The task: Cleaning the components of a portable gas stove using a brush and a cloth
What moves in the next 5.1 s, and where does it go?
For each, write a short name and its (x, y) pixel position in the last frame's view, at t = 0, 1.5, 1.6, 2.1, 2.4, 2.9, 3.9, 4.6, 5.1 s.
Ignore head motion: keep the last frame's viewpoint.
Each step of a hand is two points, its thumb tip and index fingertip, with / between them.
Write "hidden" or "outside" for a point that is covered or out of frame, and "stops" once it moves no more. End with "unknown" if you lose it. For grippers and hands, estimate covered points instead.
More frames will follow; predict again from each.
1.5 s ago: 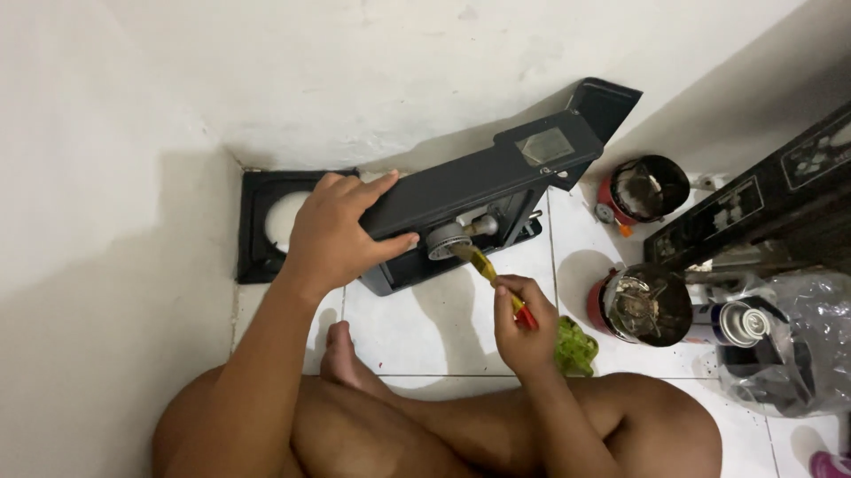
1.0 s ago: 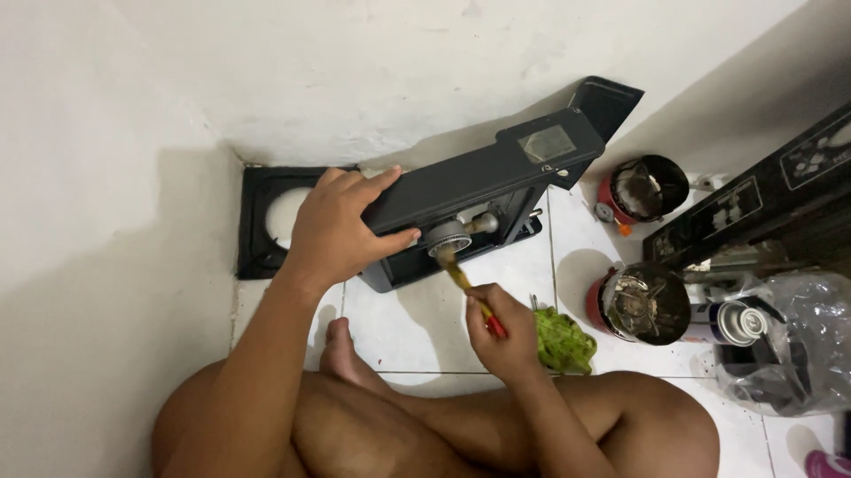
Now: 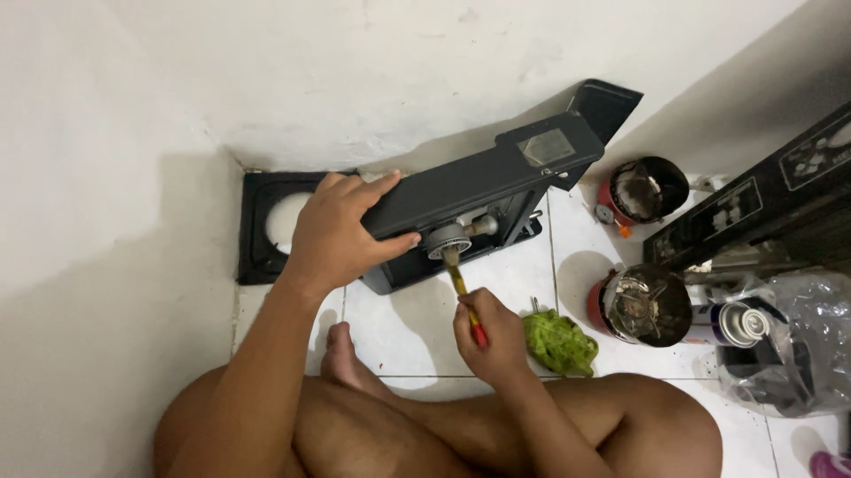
yellow paintbrush with red handle tip: (464, 296) (460, 300) (465, 300) (461, 300) (471, 301) (497, 283) (508, 263) (522, 266) (523, 271)
right hand: (460, 310)/(464, 306) (458, 313)/(461, 310) (463, 313)/(465, 308) (460, 310)/(456, 311) (471, 310)/(463, 309) (501, 286)/(495, 289) (519, 269)/(513, 265) (546, 266)/(538, 267) (532, 278)/(528, 270)

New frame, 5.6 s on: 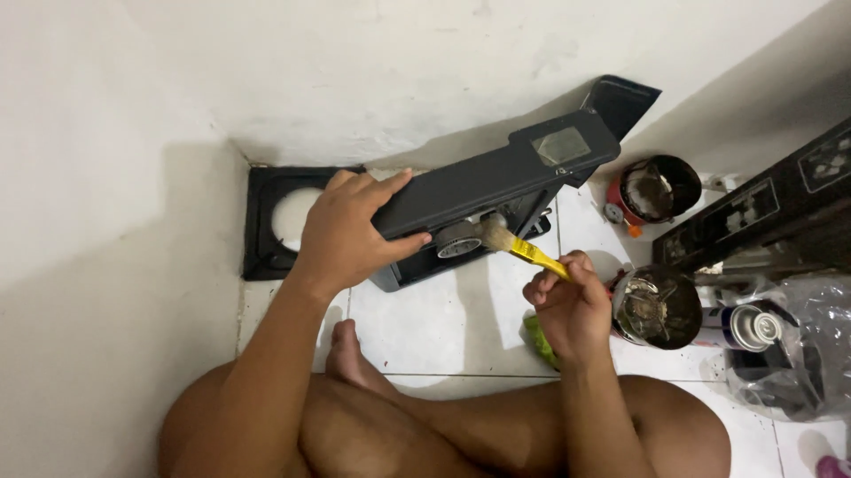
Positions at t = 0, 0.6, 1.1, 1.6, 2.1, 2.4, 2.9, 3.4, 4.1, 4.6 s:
yellow paintbrush with red handle tip: (539, 259) (536, 263) (532, 264) (537, 258) (537, 264) (523, 277) (539, 246) (517, 246) (522, 250) (511, 246)
right hand: (575, 264)/(565, 262) (560, 263)/(553, 263) (546, 270)/(542, 263) (570, 261)/(559, 259) (548, 268)/(546, 264) (530, 284)/(529, 282) (565, 245)/(554, 238) (535, 247)/(515, 254) (526, 252)/(523, 242) (504, 251)/(501, 242)

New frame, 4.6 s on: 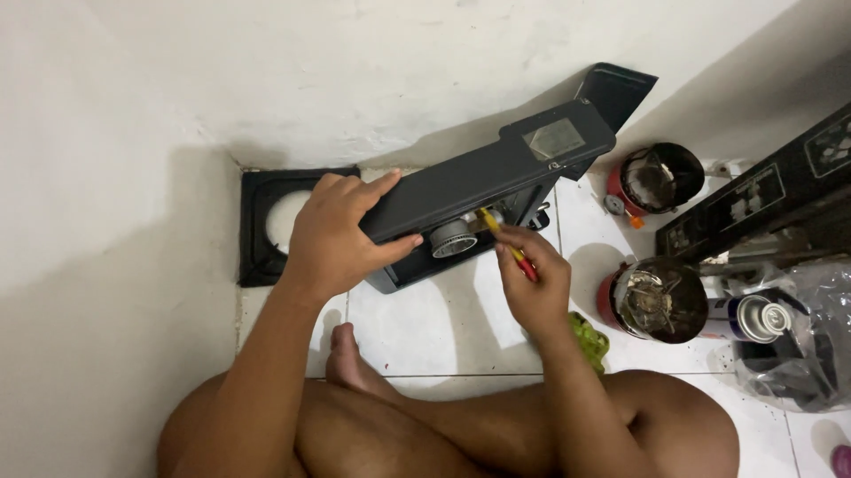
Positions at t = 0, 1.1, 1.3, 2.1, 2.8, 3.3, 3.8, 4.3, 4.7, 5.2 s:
yellow paintbrush with red handle tip: (505, 240) (533, 232) (486, 264) (513, 243) (489, 268) (508, 264) (534, 262) (511, 276) (477, 292) (474, 293)
right hand: (498, 245)/(495, 236) (526, 229)/(518, 231) (484, 270)/(486, 267) (502, 247)/(498, 242) (483, 274)/(484, 282) (526, 267)/(525, 264) (532, 273)/(521, 271) (564, 268)/(528, 266) (475, 302)/(462, 300) (467, 301)/(456, 298)

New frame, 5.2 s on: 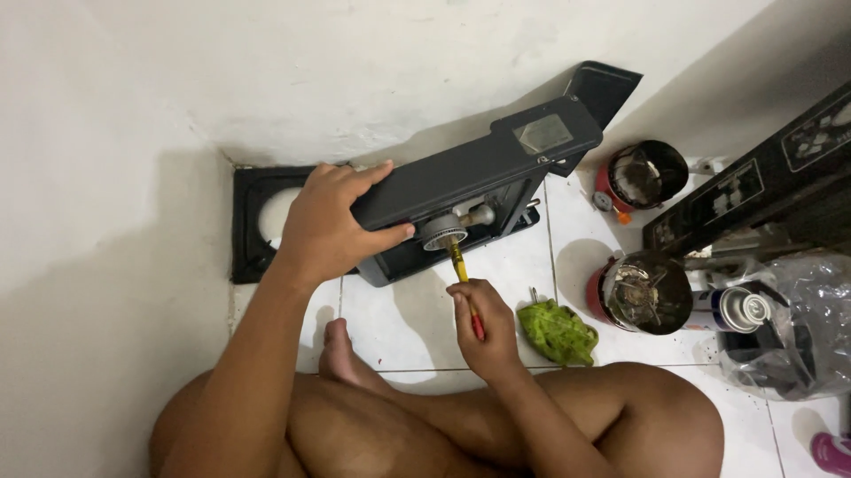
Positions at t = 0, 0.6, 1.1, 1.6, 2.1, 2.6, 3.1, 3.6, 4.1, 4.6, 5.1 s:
yellow paintbrush with red handle tip: (465, 287) (469, 284) (458, 282) (482, 264) (483, 268) (473, 265) (475, 296) (426, 308) (464, 286) (505, 276) (483, 285)
right hand: (459, 296)/(448, 292) (465, 290)/(452, 292) (444, 297)/(438, 292) (509, 266)/(490, 262) (506, 264)/(493, 260) (494, 270)/(479, 264) (471, 301)/(458, 299) (428, 332)/(415, 322) (453, 309)/(443, 297) (489, 291)/(474, 284) (470, 313)/(462, 305)

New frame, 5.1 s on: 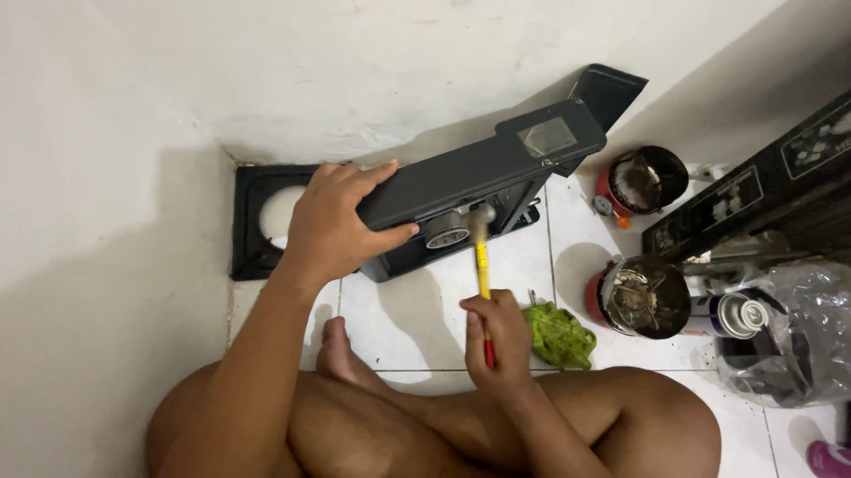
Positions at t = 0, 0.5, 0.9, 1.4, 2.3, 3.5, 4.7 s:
yellow paintbrush with red handle tip: (484, 285) (470, 292) (462, 292) (457, 300) (465, 297) (462, 292) (466, 289)
right hand: (471, 313)/(463, 305) (456, 316)/(449, 311) (452, 314)/(445, 305) (450, 316)/(441, 309) (457, 318)/(447, 314) (458, 310)/(448, 305) (462, 306)/(453, 299)

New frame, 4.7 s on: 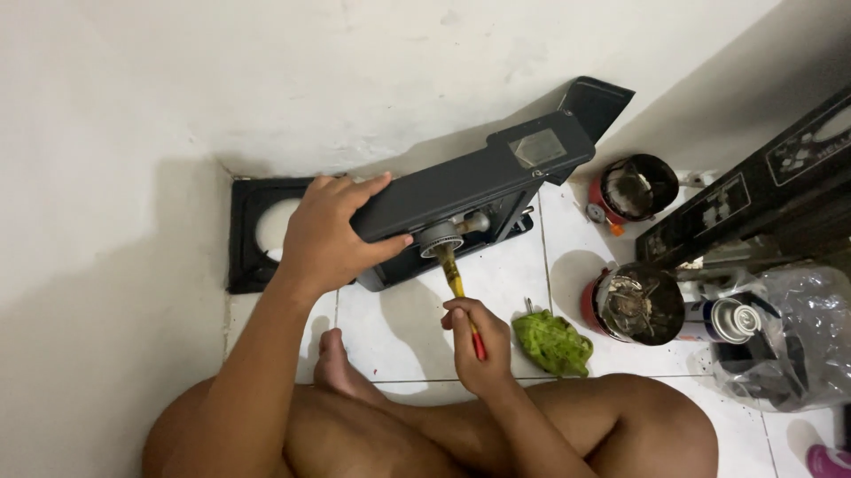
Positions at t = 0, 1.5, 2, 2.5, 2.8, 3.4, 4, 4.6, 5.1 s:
yellow paintbrush with red handle tip: (460, 297) (507, 254) (501, 263) (487, 267) (446, 294) (474, 282) (518, 271) (491, 277) (480, 285)
right hand: (456, 314)/(447, 307) (527, 266)/(517, 262) (492, 274)/(480, 265) (483, 277)/(471, 271) (454, 299)/(439, 297) (472, 288)/(462, 280) (512, 277)/(504, 267) (485, 285)/(473, 275) (476, 294)/(465, 281)

